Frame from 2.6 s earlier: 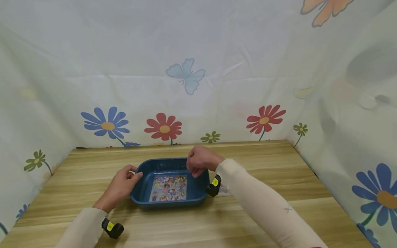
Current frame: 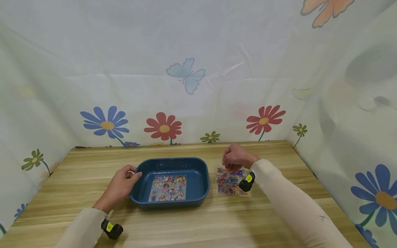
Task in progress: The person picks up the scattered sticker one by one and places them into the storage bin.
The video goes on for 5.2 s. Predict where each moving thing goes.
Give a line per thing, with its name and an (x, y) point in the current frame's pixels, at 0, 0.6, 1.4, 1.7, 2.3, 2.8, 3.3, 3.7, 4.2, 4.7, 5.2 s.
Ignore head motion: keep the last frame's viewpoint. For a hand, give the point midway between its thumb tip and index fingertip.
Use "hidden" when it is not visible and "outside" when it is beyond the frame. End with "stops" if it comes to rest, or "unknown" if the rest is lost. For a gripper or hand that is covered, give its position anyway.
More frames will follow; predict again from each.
right hand: (219, 162) (226, 161) (236, 164) (238, 166) stops

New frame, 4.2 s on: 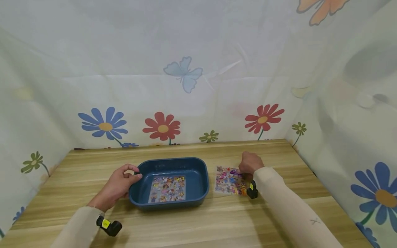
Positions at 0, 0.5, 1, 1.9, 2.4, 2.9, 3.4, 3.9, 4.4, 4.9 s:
clear sticker sheet with bright purple, pink and yellow figures: (231, 180) (232, 181) (231, 181) (231, 176) (233, 178) (232, 176) (234, 174) (234, 171) (234, 169) (231, 167)
right hand: (236, 169) (237, 169) (239, 168) (235, 163) (234, 160) (236, 160) (236, 158) (236, 155) (235, 152) (233, 151)

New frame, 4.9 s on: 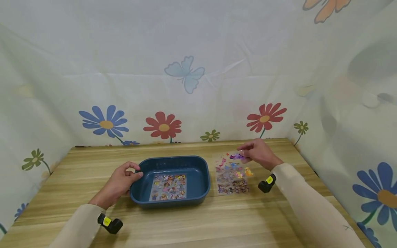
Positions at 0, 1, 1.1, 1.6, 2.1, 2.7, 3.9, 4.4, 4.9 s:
clear sticker sheet with bright purple, pink and yellow figures: (233, 167) (223, 167) (222, 167) (216, 168) (208, 169) (199, 170) (175, 174) (170, 177) (169, 179)
right hand: (235, 150) (224, 150) (223, 150) (218, 151) (212, 151) (204, 152) (184, 155) (179, 157) (178, 160)

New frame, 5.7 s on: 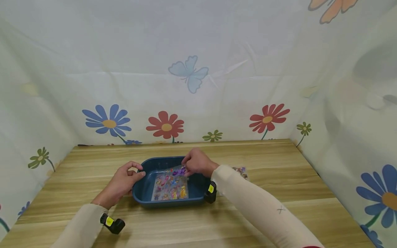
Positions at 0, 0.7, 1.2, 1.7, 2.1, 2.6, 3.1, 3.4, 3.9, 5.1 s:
right hand: (180, 165) (181, 168) (184, 172) (187, 170) (189, 170) (187, 166) (195, 162) (200, 161) (212, 162) (238, 170)

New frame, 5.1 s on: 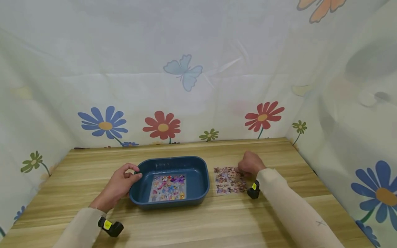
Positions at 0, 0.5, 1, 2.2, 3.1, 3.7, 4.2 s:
clear sticker sheet with small pastel cartoon figures: (230, 180) (231, 179) (231, 179) (233, 173) (236, 165) (232, 160) (229, 161)
right hand: (235, 168) (236, 167) (236, 166) (239, 159) (240, 152) (237, 148) (233, 147)

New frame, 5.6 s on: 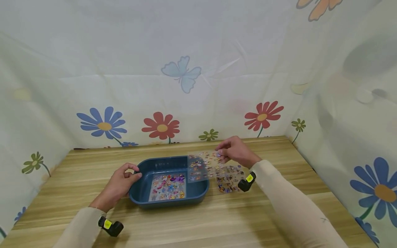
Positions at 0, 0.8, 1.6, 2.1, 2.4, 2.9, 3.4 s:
clear sticker sheet with small pastel cartoon figures: (207, 165) (194, 169) (184, 171) (178, 172) (173, 173) (170, 173) (169, 175)
right hand: (213, 150) (202, 152) (192, 154) (187, 153) (184, 154) (180, 155) (180, 157)

